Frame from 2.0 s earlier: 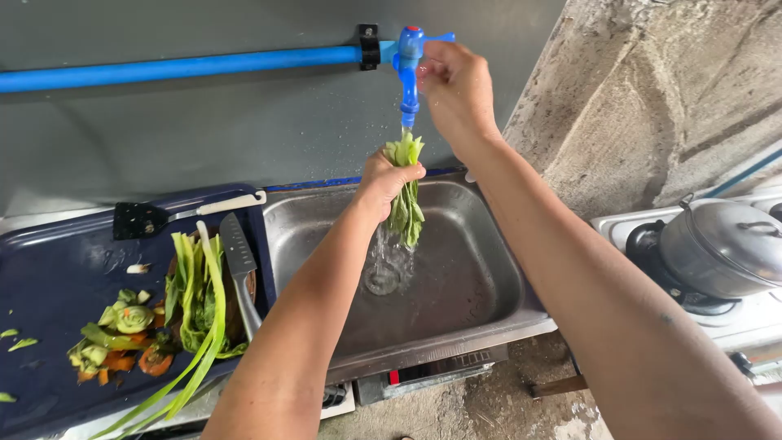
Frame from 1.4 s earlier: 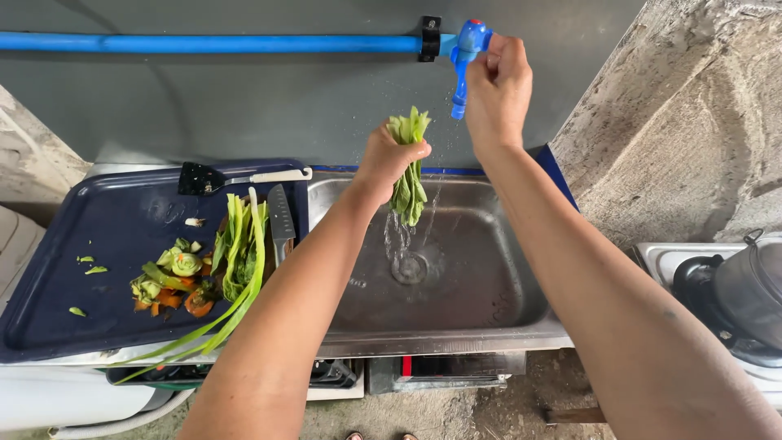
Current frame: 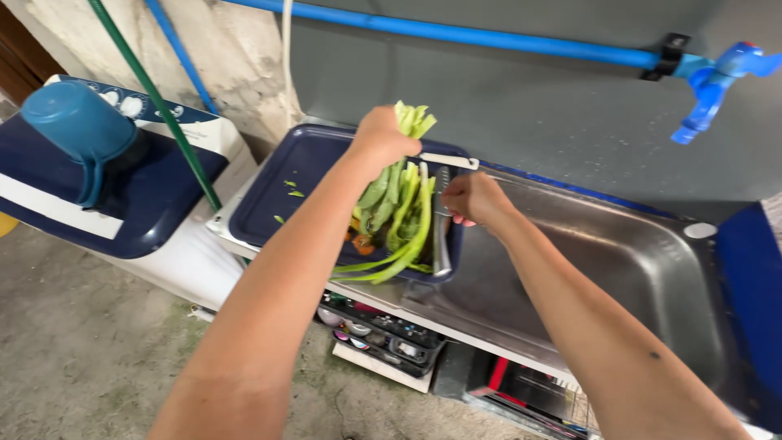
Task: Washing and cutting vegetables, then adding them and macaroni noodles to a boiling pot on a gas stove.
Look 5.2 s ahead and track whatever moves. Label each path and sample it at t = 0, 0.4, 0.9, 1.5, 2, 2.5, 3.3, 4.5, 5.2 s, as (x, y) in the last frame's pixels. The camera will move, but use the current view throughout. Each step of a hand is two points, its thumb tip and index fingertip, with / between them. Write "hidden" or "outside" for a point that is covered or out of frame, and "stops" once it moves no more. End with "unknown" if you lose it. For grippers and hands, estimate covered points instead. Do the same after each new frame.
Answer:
bunch of leafy greens: (393, 165) (315, 172) (311, 176) (310, 168) (308, 171) (304, 170) (296, 167) (401, 217) (411, 219)
bunch of green onions and long leaves: (411, 222) (411, 222) (411, 222) (411, 222) (411, 222) (411, 222) (411, 222) (411, 222) (407, 239)
pile of vegetable scraps and peels: (362, 235) (329, 221) (320, 213) (305, 216) (266, 200) stops
left hand: (417, 149)/(410, 134) (338, 162)/(328, 146) (333, 167)/(328, 150) (332, 159)/(325, 144) (332, 160)/(324, 145) (327, 159)/(321, 144) (318, 156)/(311, 141) (422, 202)/(412, 198) (434, 216)/(409, 189)
right hand: (446, 200)/(442, 200) (376, 246)/(375, 194) (356, 249)/(364, 225) (354, 214)/(367, 198) (383, 236)/(376, 226) (384, 238)/(385, 229) (344, 260)/(350, 243) (451, 242)/(460, 223) (452, 232)/(469, 217)

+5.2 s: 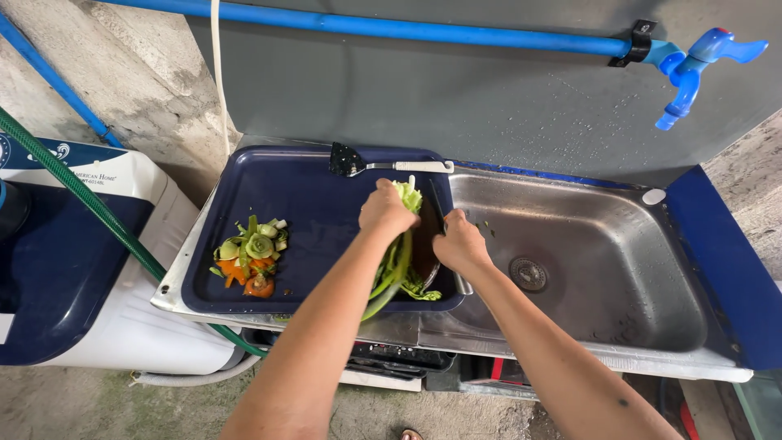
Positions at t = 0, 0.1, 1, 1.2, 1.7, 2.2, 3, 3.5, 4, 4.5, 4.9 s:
bunch of leafy greens: (395, 229) (387, 229) (360, 228) (353, 230) (339, 228) (335, 227) (345, 230) (336, 237) stops
bunch of green onions and long leaves: (402, 259) (391, 257) (353, 263) (346, 266) (334, 269) (322, 267) (340, 261) (330, 274) stops
steel kitchen knife: (446, 232) (441, 230) (420, 234) (413, 233) (411, 231) (414, 225) (424, 218) (418, 217) (418, 215) (406, 207) (307, 189)
round wooden chopping board: (423, 248) (423, 248) (423, 248) (423, 248) (362, 258) (354, 260) stops
left hand: (420, 222)/(385, 193) (411, 221)/(380, 192) (372, 237)/(356, 192) (369, 235)/(350, 193) (391, 250)/(360, 187) (366, 232)/(350, 191) (364, 189)/(347, 183) (355, 185)/(347, 167) (352, 183)/(352, 166) (350, 180)/(353, 169) (317, 175)/(329, 168)
right hand: (441, 237)/(453, 217) (437, 237)/(448, 217) (415, 242)/(417, 224) (414, 241)/(413, 224) (414, 239)/(413, 220) (418, 228)/(420, 213) (435, 203)/(426, 210) (429, 203)/(421, 211) (430, 200)/(422, 207) (425, 189)/(415, 199) (347, 163)/(330, 184)

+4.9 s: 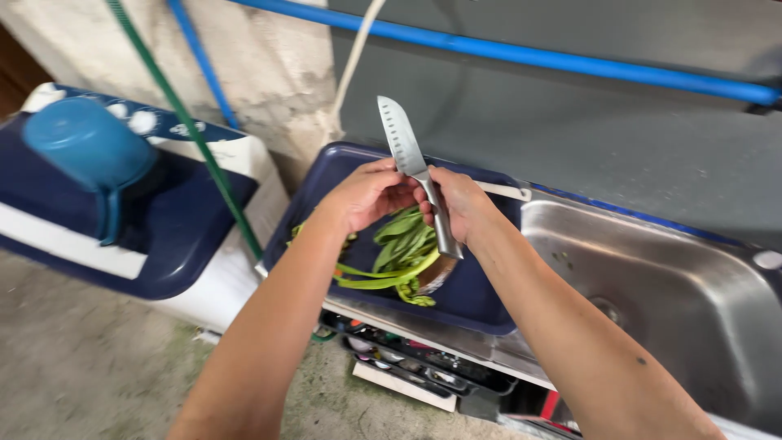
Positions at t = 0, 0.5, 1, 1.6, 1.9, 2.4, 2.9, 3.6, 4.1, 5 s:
steel kitchen knife: (419, 175) (316, 193) (434, 204) (479, 264) (516, 275) stops
left hand: (405, 174)/(416, 169) (330, 191)/(333, 183) (333, 216)/(315, 196) (453, 196)/(441, 196) (512, 215)/(498, 219) (729, 251)/(741, 231) outside outside outside (521, 200)/(512, 200)
right hand: (431, 168)/(414, 184) (343, 157)/(332, 194) (442, 191)/(433, 188) (458, 261)/(475, 255) (506, 254)/(508, 257) (778, 301)/outside outside outside outside (529, 205)/(528, 187)

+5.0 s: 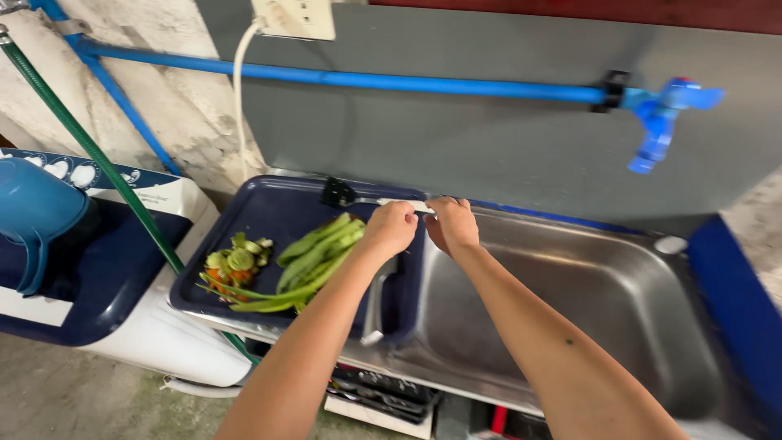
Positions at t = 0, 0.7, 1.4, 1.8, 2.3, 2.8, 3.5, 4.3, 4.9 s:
black spatula with white handle: (380, 202) (389, 190) (781, 347) outside outside outside outside outside outside
left hand: (414, 215)/(411, 216) (414, 202)/(415, 202) outside outside outside outside outside outside outside
right hand: (428, 219)/(427, 204) (429, 205)/(418, 192) outside outside outside outside outside outside outside

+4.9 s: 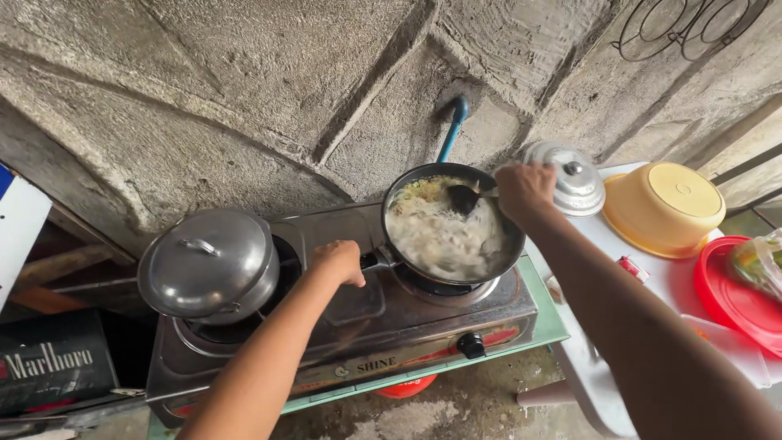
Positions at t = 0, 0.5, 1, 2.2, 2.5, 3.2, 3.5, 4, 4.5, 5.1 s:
black spatula with white handle: (484, 194) (499, 181) (454, 188) (494, 262) (471, 245) (444, 201) (446, 218) (479, 246) (503, 234) (456, 211)
left hand: (359, 284)/(348, 266) (346, 272)/(347, 266) (347, 275)/(349, 271) (349, 267)/(353, 257) (350, 265)/(353, 258) stops
right hand: (507, 188)/(505, 183) (512, 175)/(512, 176) (478, 190)/(468, 191) (521, 257)/(501, 250) (488, 241)/(487, 242) (469, 216)/(456, 209) (469, 226)/(458, 221) (508, 243)/(498, 240) (521, 230)/(516, 228) (480, 225)/(469, 218)

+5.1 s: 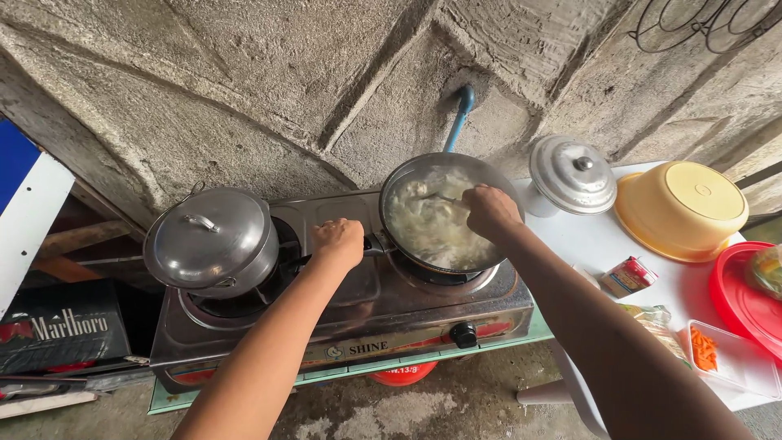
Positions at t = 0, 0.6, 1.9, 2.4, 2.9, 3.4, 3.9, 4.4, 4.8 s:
black spatula with white handle: (453, 199) (488, 221) (482, 243) (462, 213) (521, 193) (464, 184) (448, 210) (506, 174) (471, 179)
right hand: (478, 214)/(466, 207) (506, 222)/(499, 219) (488, 242)/(483, 242) (495, 222)/(487, 214) (533, 208)/(533, 207) (482, 202)/(474, 193) (486, 208)/(460, 204) (522, 191)/(513, 177) (485, 191)/(469, 177)

